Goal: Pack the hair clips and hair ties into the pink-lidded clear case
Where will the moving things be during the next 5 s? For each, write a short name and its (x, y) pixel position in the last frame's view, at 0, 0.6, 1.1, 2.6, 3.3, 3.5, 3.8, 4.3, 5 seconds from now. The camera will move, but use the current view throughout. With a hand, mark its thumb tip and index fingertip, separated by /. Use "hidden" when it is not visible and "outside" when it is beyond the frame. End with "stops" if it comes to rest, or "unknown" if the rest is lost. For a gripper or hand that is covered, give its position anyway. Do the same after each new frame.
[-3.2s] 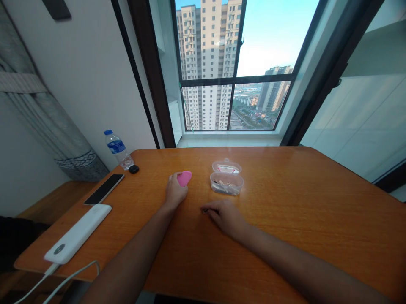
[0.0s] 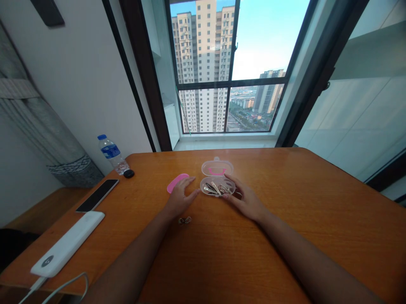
clear plastic case with hinged lid: (218, 182) (210, 188) (207, 188) (198, 193) (220, 188) (219, 187) stops
black snap hair clip: hidden hidden hidden (194, 202) (194, 202) (194, 202) (194, 202) (194, 201) (202, 204)
left hand: (198, 190)/(196, 179) (194, 190)/(195, 179) (195, 195)/(202, 191) (184, 189)/(188, 187) (197, 201)/(207, 187) (198, 197)/(204, 184) (188, 195)/(199, 188) (198, 208)/(199, 203) (203, 205)/(202, 201)
right hand: (226, 195)/(226, 175) (225, 199)/(216, 185) (223, 203)/(212, 191) (215, 212)/(197, 204) (233, 182)/(228, 174) (226, 189)/(231, 173) (226, 189)/(232, 173) (234, 184)/(238, 172) (236, 186)/(234, 177)

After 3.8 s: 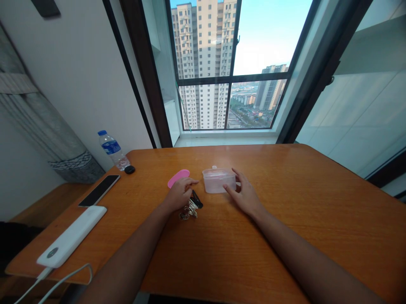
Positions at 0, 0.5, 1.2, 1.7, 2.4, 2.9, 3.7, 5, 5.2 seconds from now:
black snap hair clip: (195, 196) (194, 196) (203, 199) (207, 196) (207, 204) (204, 197) (206, 196) (206, 191) (206, 192)
black snap hair clip: (199, 203) (199, 203) (199, 203) (209, 205) (211, 204) (217, 196) (218, 197) (224, 192) (223, 194)
left hand: (188, 190)/(199, 184) (199, 203)/(199, 199) (203, 200)/(203, 196) (206, 200)/(203, 193) (209, 207)/(213, 197) (206, 197)/(206, 191) (210, 201)/(208, 187) (211, 198)/(209, 185) (210, 197)/(210, 187)
right hand: (226, 185)/(232, 169) (234, 180)/(238, 168) (236, 181)/(234, 172) (213, 219)/(208, 202) (217, 207)/(212, 208) (219, 196)/(216, 189) (217, 196)/(215, 189) (221, 192)/(222, 186) (221, 191)/(221, 182)

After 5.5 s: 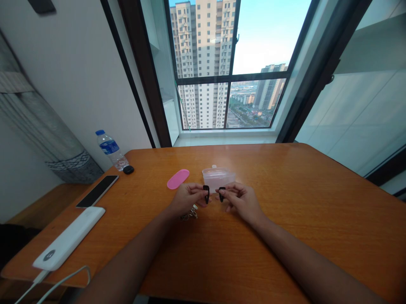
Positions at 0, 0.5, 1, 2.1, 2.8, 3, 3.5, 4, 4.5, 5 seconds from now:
clear plastic case with hinged lid: (219, 178) (219, 178) (219, 178) (209, 187) (216, 181) stops
black snap hair clip: (207, 193) (207, 196) (213, 203) (202, 184) (212, 186) stops
black snap hair clip: (221, 194) (218, 197) (216, 198) (204, 184) (216, 186) stops
gold alligator hair clip: hidden hidden hidden hidden hidden hidden hidden (191, 205) (189, 201) (204, 205)
left hand: (209, 193)/(208, 192) (210, 193)/(209, 195) (212, 200)/(214, 196) (201, 187)/(200, 183) (203, 188)/(208, 184) (203, 190)/(209, 185) (191, 201)/(194, 196) (179, 207)/(192, 204) (181, 203)/(189, 201) (198, 208)/(203, 202)
right hand: (221, 191)/(222, 192) (219, 194)/(220, 193) (216, 197)/(216, 194) (219, 198)/(219, 195) (225, 192)/(224, 188) (225, 192)/(224, 186) (229, 188)/(226, 183) (219, 210)/(214, 209) (217, 211)/(211, 210) (212, 217)/(215, 209)

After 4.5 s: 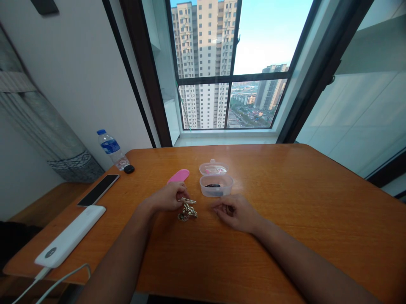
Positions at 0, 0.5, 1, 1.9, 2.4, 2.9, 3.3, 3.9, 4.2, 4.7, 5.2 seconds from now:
gold alligator hair clip: (189, 201) (204, 205) (210, 202) (208, 199) (208, 198) (206, 194) (207, 194) (210, 196) (211, 199) (223, 184) (226, 178)
gold alligator hair clip: hidden (206, 207) (213, 205) (217, 201) (216, 200) (217, 195) (215, 196) (213, 197) (215, 199) (226, 186) (227, 180)
left hand: (181, 202)/(189, 201) (197, 207)/(203, 202) (212, 212)/(211, 196) (210, 198)/(212, 188) (213, 204)/(211, 191) (209, 195)/(210, 182) (209, 196)/(210, 183) (212, 204)/(211, 193) (212, 205)/(212, 195) (206, 191)/(207, 186) (201, 183)/(202, 181)
right hand: (216, 211)/(211, 210) (212, 217)/(215, 208) (212, 209)/(222, 212) (212, 204)/(215, 211) (213, 203)/(214, 212) (217, 196)/(214, 206) (215, 199)/(212, 204) (213, 205)/(213, 205) (212, 205)/(213, 207) (225, 189)/(224, 189) (227, 182)/(226, 177)

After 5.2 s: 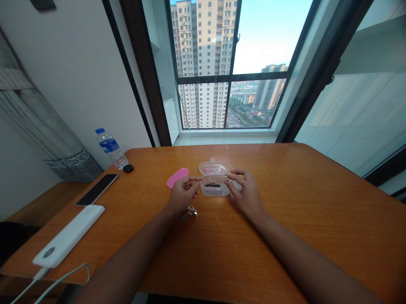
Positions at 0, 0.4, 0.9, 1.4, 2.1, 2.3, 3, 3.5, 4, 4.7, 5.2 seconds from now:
gold alligator hair clip: (226, 177) (215, 186) (215, 186) (215, 186) hidden hidden hidden hidden hidden hidden hidden
gold alligator hair clip: (227, 179) (218, 185) (218, 185) (218, 185) hidden hidden hidden hidden hidden hidden hidden
openwork metal hair clip: (191, 209) (191, 209) (191, 209) (192, 213) (202, 201) (203, 199) (206, 198) (204, 197) stops
openwork metal hair clip: (194, 213) (194, 213) (194, 213) (196, 216) (207, 204) (208, 204) (216, 197) (216, 200) (217, 195) stops
left hand: (201, 183)/(202, 181) (200, 182)/(200, 180) (191, 202)/(193, 201) (192, 216)/(194, 211) (208, 208)/(208, 204) (209, 208)/(209, 194) (208, 202)/(208, 194) (207, 198)/(205, 195) (209, 207)/(209, 198) (209, 206)/(209, 204) (209, 207)/(211, 199)
right hand: (227, 181)/(226, 176) (228, 181)/(225, 174) (228, 189)/(221, 183) (223, 197)/(214, 194) (211, 209)/(208, 206) (211, 209)/(207, 206) (214, 208)/(220, 204) (213, 212)/(216, 206) (212, 208)/(217, 206) (212, 209)/(217, 206) (215, 203)/(209, 203)

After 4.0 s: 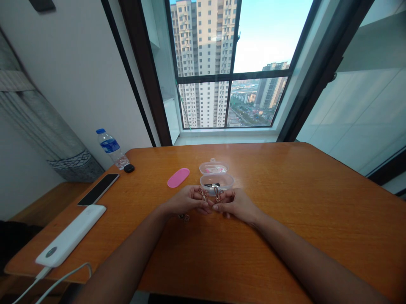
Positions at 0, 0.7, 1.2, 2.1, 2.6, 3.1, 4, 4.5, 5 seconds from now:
left hand: (210, 207)/(209, 198) (210, 206)/(209, 204) (209, 207)/(212, 199) (208, 206)/(199, 200) (208, 206)/(199, 199) (209, 208)/(210, 200) (207, 202)/(212, 191) (207, 204)/(210, 192) (209, 201)/(205, 194)
right hand: (212, 208)/(217, 206) (212, 209)/(218, 206) (215, 203)/(209, 202) (213, 204)/(216, 207) (213, 208)/(215, 207) (215, 216)/(217, 205) (216, 206)/(210, 200) (214, 211)/(211, 208) (216, 202)/(215, 199)

